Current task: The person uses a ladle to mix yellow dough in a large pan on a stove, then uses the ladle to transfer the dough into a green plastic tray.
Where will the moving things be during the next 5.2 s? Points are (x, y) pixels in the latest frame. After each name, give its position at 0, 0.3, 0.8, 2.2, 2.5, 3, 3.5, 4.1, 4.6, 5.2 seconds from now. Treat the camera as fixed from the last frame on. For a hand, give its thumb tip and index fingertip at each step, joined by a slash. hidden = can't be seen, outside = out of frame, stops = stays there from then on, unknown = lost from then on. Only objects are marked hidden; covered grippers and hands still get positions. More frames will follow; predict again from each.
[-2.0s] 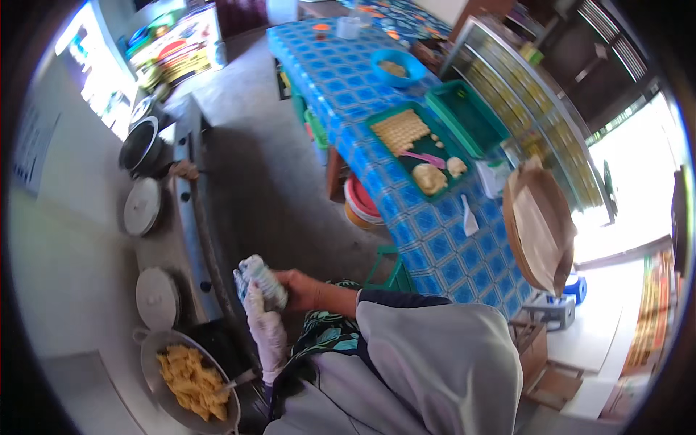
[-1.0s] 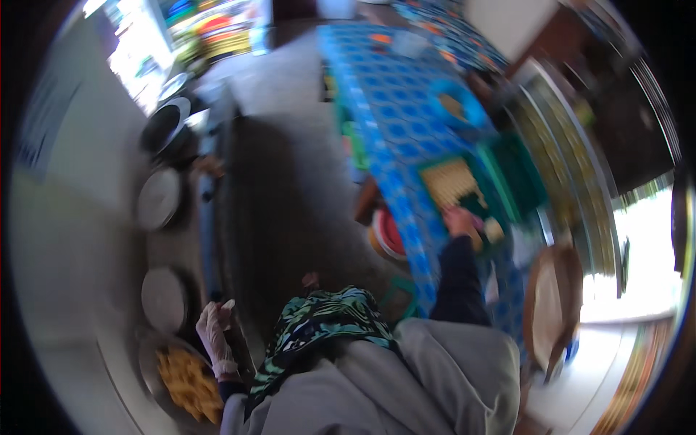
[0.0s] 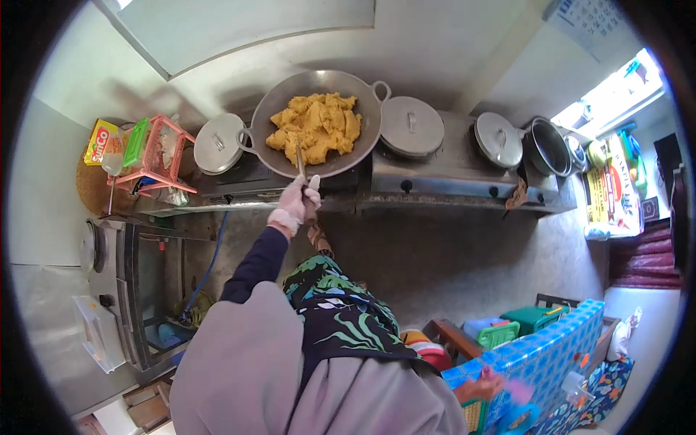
long metal ladle with wooden handle: (302, 176) (263, 149) (243, 141) (274, 155) (263, 149) (256, 143) (257, 152) (254, 149) (254, 150) (252, 143)
pink plastic spatula: (507, 385) (348, 154) (297, 128) (302, 128) (306, 125) (311, 126) (317, 129) (300, 121) stops
left hand: (299, 173)/(314, 179) (265, 166)/(274, 172) (237, 172)/(245, 173) (273, 181)/(272, 199) (265, 176)/(260, 193) (265, 169)/(260, 183) (262, 175)/(251, 192) (254, 178)/(252, 184) (257, 174)/(252, 186) (259, 167)/(245, 181)
right hand: (503, 378)/(495, 373) (368, 190)/(367, 180) (316, 157)/(318, 153) (319, 154)/(325, 158) (320, 151)/(328, 155) (330, 148)/(335, 152) (329, 149)/(335, 150) (315, 144)/(320, 146) (313, 155)/(319, 158) (322, 160)/(322, 155)

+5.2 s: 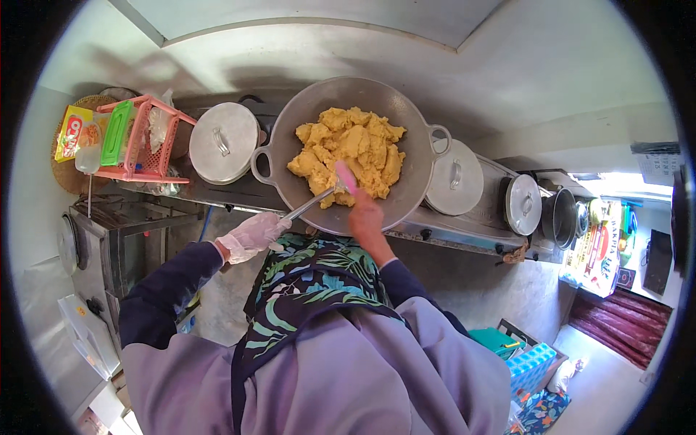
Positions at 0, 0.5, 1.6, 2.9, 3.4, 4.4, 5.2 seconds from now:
long metal ladle with wooden handle: (293, 214) (296, 212) (310, 210) (297, 212) (307, 211) (312, 196) (316, 202)
pink plastic spatula: (350, 184) (347, 183) (342, 202) (340, 177) (341, 180) (349, 170) (368, 161)
left hand: (290, 223)/(269, 233) (292, 222)/(273, 234) (305, 219)/(302, 231) (289, 222)/(285, 235) (297, 225)/(291, 241) (297, 220)/(294, 237) (301, 229)/(294, 244)
right hand: (355, 203)/(356, 196) (353, 198)/(355, 190) (347, 224)/(351, 218) (342, 186)/(340, 184) (348, 191)/(350, 191) (352, 190)/(353, 189) (363, 171)/(364, 174)

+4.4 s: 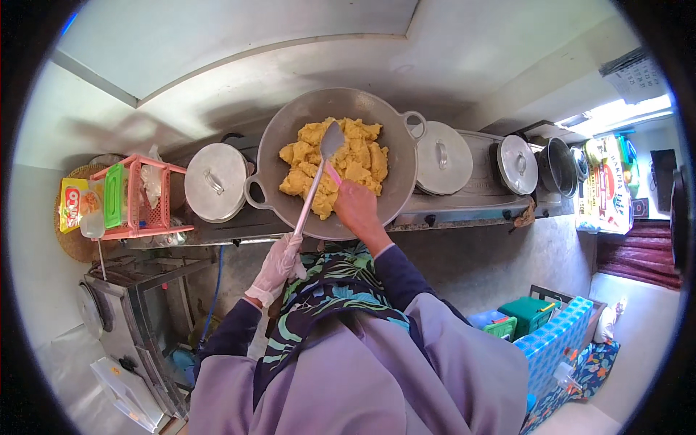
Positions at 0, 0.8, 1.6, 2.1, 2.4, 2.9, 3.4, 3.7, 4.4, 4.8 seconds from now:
long metal ladle with wooden handle: (306, 210) (311, 214) (303, 216) (308, 215) (307, 223) (308, 228) (305, 227) (305, 220) (302, 220) (289, 231)
pink plastic spatula: (335, 177) (352, 165) (342, 172) (336, 178) (340, 176) (354, 168) (348, 175) (343, 178) (345, 176) (357, 168)
left hand: (298, 236)/(299, 252) (303, 243)/(301, 259) (298, 243)/(296, 258) (301, 244)/(299, 260) (298, 248)/(298, 265) (296, 253)/(297, 269) (295, 252)/(295, 268) (295, 248)/(292, 263) (295, 249)/(292, 262) (282, 258)/(278, 255)
right hand: (343, 195)/(343, 194) (350, 176)/(352, 178) (346, 188)/(348, 187) (344, 189)/(346, 190) (348, 185)/(350, 185) (354, 183)/(356, 183) (352, 192)/(354, 192) (351, 190)/(353, 191) (350, 192)/(352, 190) (365, 189)/(367, 181)

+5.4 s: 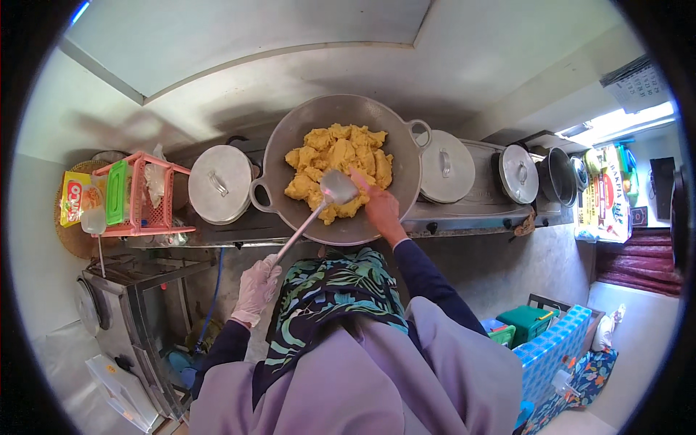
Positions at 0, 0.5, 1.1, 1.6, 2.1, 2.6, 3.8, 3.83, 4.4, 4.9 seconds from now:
long metal ladle with wooden handle: (291, 240) (291, 244) (287, 239) (298, 227) (304, 224) (288, 240) (283, 263) (283, 263) (279, 258) (258, 211)
pink plastic spatula: (363, 185) (351, 193) (324, 212) (328, 209) (355, 175) (391, 139) (399, 157) (399, 157) (341, 226) (298, 204)
left hand: (278, 272)/(276, 259) (274, 273)/(273, 260) (279, 265)/(277, 251) (282, 252)/(282, 236) (288, 254)/(288, 233) (287, 287)/(279, 275) (295, 304)/(283, 295) (296, 306)/(284, 297) (292, 300)/(281, 291) (251, 253)/(247, 240)
right hand: (367, 202)/(368, 194) (362, 199)/(358, 190) (346, 220)/(343, 213) (352, 215)/(349, 209) (372, 189)/(370, 183) (393, 141)/(393, 139) (386, 136)/(389, 134) (387, 147)/(390, 143) (352, 224)/(362, 222) (310, 217)/(312, 214)

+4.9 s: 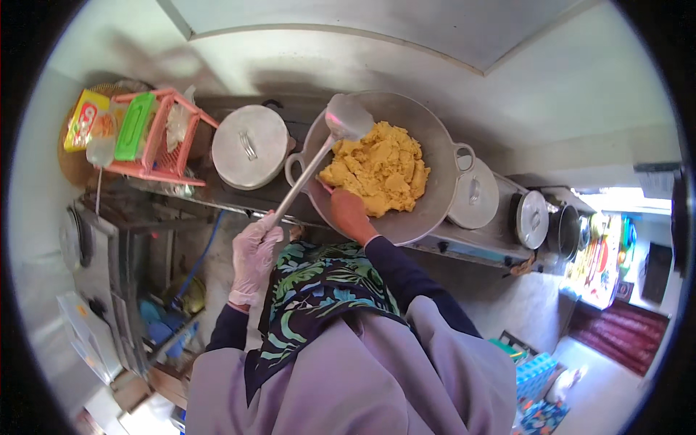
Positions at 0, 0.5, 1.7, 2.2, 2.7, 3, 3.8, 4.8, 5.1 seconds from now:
long metal ladle with wooden handle: (295, 190) (379, 208) (389, 221) (382, 216) (357, 198) (358, 252) (461, 191) (453, 120) (439, 117)
pink plastic spatula: (328, 190) (400, 196) (364, 210) (348, 179) (358, 164) (338, 205) (434, 197) (442, 151) (429, 148)
yellow dough: (377, 167) (360, 170) (367, 161) (371, 159) (380, 167) (371, 161) (376, 166) (387, 168) (374, 169)
left hand: (277, 232)/(275, 217) (352, 241)/(360, 234) (251, 157)/(255, 162) (206, 147)/(210, 150) (204, 133)/(209, 135) (186, 140)/(192, 141) (210, 148)/(216, 147) (198, 230)/(205, 224) (195, 233)/(200, 226)
right hand: (337, 207)/(339, 204) (386, 204)/(379, 195) (366, 213)/(371, 210) (349, 187)/(359, 190) (353, 167)/(357, 173) (338, 210)/(343, 207) (448, 192)/(450, 189) (445, 109)/(441, 113) (442, 126)/(442, 127)

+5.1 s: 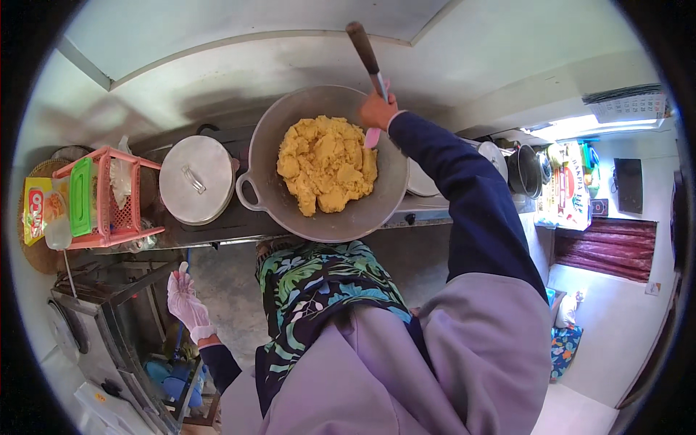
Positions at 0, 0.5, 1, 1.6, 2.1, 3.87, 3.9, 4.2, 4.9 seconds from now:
long metal ladle with wooden handle: (380, 96) (399, 164) (387, 186) (341, 233) (363, 222) (349, 199) (347, 200) (371, 217) (379, 216)
pink plastic spatula: (376, 128) (370, 178) (355, 187) (326, 202) (324, 198) (323, 169) (320, 173) (351, 182) (356, 178)
left hand: (172, 279)/(174, 271) (171, 270)/(176, 262) (162, 227)/(169, 223) (151, 198)/(159, 196) (146, 181)/(153, 180) (157, 178)/(164, 176) (159, 176)/(166, 174) (156, 172)/(163, 170) (150, 200)/(158, 198)
right hand: (384, 104)/(385, 105) (378, 185)/(375, 185) (371, 197)/(373, 194) (321, 214)/(321, 217) (334, 205)/(339, 206) (330, 170)/(332, 169) (330, 174)/(331, 173) (355, 192)/(358, 190) (363, 181)/(366, 179)

